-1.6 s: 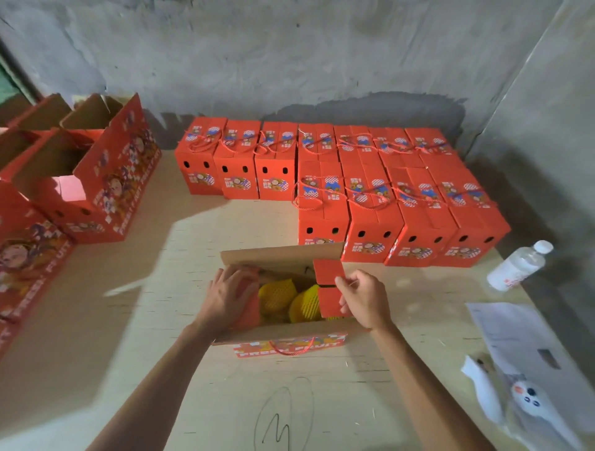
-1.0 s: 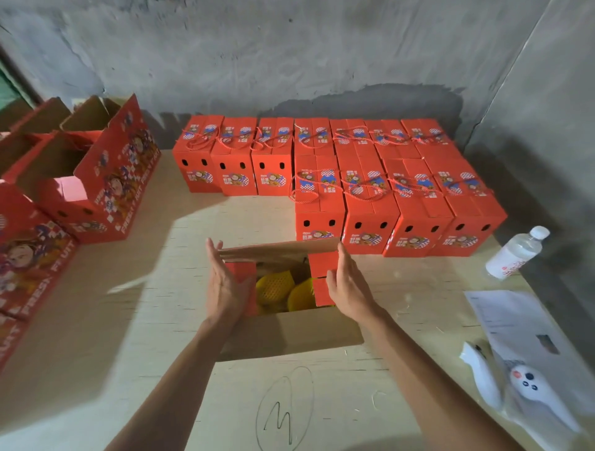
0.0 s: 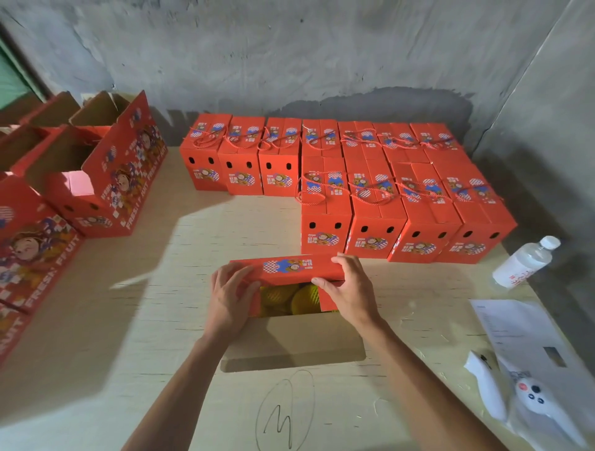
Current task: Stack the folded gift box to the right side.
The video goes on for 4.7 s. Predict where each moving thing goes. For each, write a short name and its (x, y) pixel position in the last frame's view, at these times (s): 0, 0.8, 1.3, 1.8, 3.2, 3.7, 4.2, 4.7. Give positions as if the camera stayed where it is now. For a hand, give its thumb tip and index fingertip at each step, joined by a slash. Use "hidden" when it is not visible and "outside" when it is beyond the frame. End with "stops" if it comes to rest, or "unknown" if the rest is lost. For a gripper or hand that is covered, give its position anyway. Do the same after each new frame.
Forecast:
left hand: (256, 284)/(253, 269) (248, 287)/(251, 277) (248, 280)/(244, 276) (249, 280)/(238, 271) (259, 285)/(239, 261) (224, 331)/(237, 302) (246, 293)/(241, 268) (267, 289)/(262, 282)
right hand: (314, 279)/(333, 259) (322, 281)/(335, 256) (333, 271)/(335, 256) (334, 272)/(341, 263) (332, 286)/(341, 285) (357, 331)/(340, 295) (328, 288)/(334, 269) (319, 284)/(324, 282)

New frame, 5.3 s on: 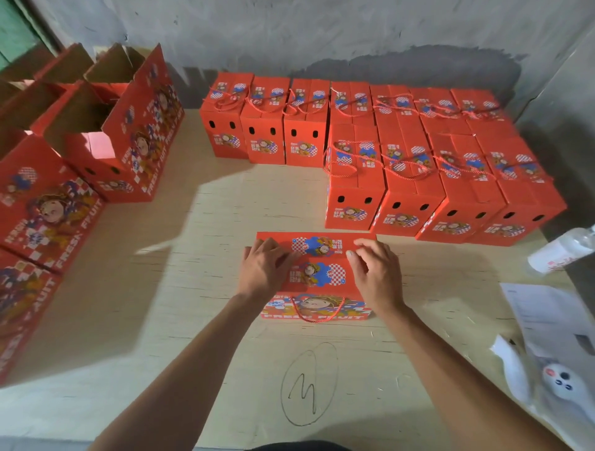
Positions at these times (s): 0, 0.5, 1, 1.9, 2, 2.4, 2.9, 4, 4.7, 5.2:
left hand: (295, 253)/(288, 256) (297, 252)/(259, 242) (291, 248)/(272, 245) (278, 255)/(275, 256) (277, 254)/(273, 256) (275, 253)/(272, 254) (270, 255)/(266, 254) (318, 255)/(309, 261) (287, 258)/(275, 264) (277, 255)/(260, 259)
right hand: (353, 252)/(356, 252) (350, 255)/(361, 255) (355, 248)/(370, 246) (368, 249)/(370, 257) (372, 250)/(373, 257) (290, 260)/(300, 262) (293, 260)/(299, 262) (355, 252)/(362, 263) (348, 255)/(367, 246) (342, 251)/(375, 232)

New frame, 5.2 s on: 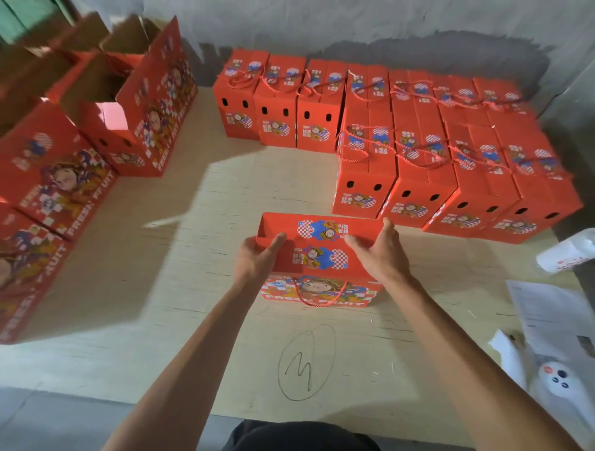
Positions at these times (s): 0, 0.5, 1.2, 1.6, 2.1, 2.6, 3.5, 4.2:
left hand: (283, 234)/(265, 237) (291, 234)/(302, 217) (301, 239)/(310, 220) (300, 239)/(320, 215) (296, 238)/(319, 212) (277, 237)/(277, 222) (264, 218)/(273, 223) (277, 238)/(279, 240)
right hand: (348, 234)/(383, 219) (314, 258)/(338, 249) (283, 279)/(304, 238) (282, 265)/(301, 237) (286, 243)/(298, 244) (294, 232)/(300, 247) (280, 244)/(285, 247) (289, 242)/(300, 228)

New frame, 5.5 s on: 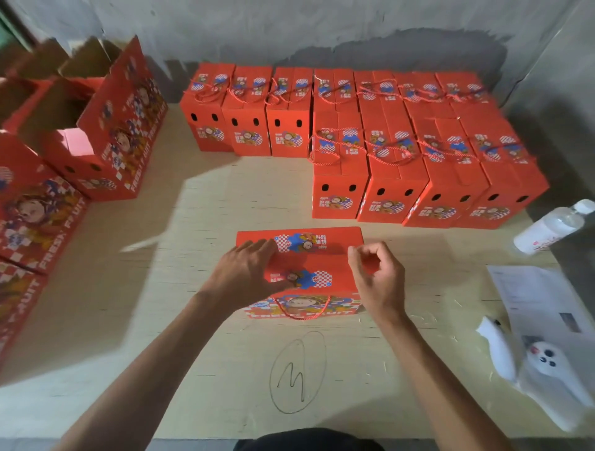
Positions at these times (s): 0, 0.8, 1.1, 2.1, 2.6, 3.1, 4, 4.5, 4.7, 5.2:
left hand: (295, 283)/(271, 260) (276, 278)/(269, 293) (273, 258)/(261, 265) (274, 253)/(263, 262) (273, 256)/(255, 263) (256, 255)/(255, 261) (307, 255)/(303, 246) (313, 258)/(314, 239) (312, 254)/(260, 222) (276, 252)/(249, 252)
right hand: (353, 250)/(358, 256) (354, 274)/(355, 292) (346, 234)/(374, 266) (340, 241)/(357, 234) (341, 237)/(350, 243) (340, 237)/(353, 246) (318, 251)/(347, 223) (329, 244)/(362, 225) (333, 244)/(359, 226) (318, 249)/(340, 218)

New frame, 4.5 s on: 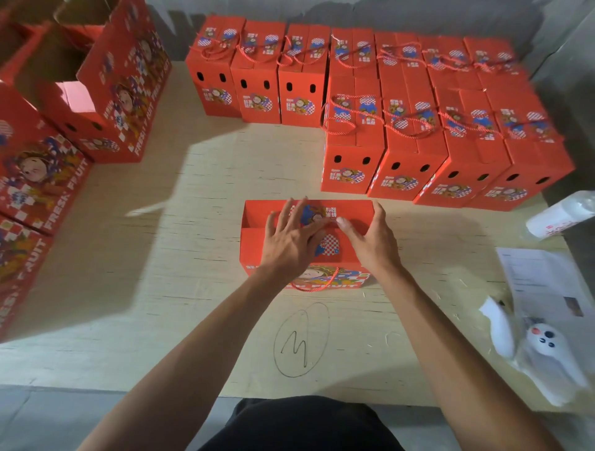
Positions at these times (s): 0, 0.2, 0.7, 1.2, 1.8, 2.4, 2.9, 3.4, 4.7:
red fruit gift box with rope handles: (309, 245) (310, 245) (312, 244) (305, 238) (275, 244) (267, 243) (267, 244) (263, 244) (271, 245)
left hand: (324, 230)/(325, 210) (323, 226)/(270, 191) (286, 222)/(258, 221) (296, 195)/(253, 169) (280, 207)/(249, 211) (278, 208)/(251, 203) (279, 207)/(255, 202) (275, 210)/(257, 198) (283, 212)/(243, 197)
right hand: (341, 217)/(375, 199) (345, 217)/(372, 199) (329, 221)/(353, 191) (314, 224)/(345, 243) (273, 243)/(289, 255) (280, 226)/(287, 217) (279, 219)/(288, 217) (282, 246)/(280, 216) (306, 211)/(314, 212)

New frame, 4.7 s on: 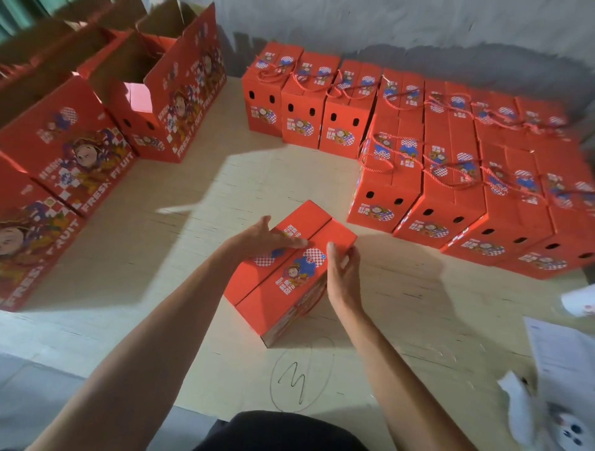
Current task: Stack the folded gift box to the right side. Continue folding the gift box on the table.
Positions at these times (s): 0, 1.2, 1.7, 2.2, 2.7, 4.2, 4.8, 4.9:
red fruit gift box with rope handles: (290, 270) (298, 291) (308, 271) (321, 187) (340, 176) (349, 165) stops
left hand: (309, 241)/(271, 217) (295, 189)/(300, 211) (301, 158)/(301, 169) (310, 143)/(303, 143) (332, 149)/(328, 130) (119, 123)/(115, 109) (131, 100)/(124, 85) (137, 102)/(130, 86)
right hand: (331, 243)/(339, 245) (299, 192)/(284, 224) (305, 179)/(301, 193) (328, 107)/(325, 111) (349, 92)/(346, 99) (111, 109)/(122, 101) (147, 90)/(166, 99) (156, 88)/(168, 100)

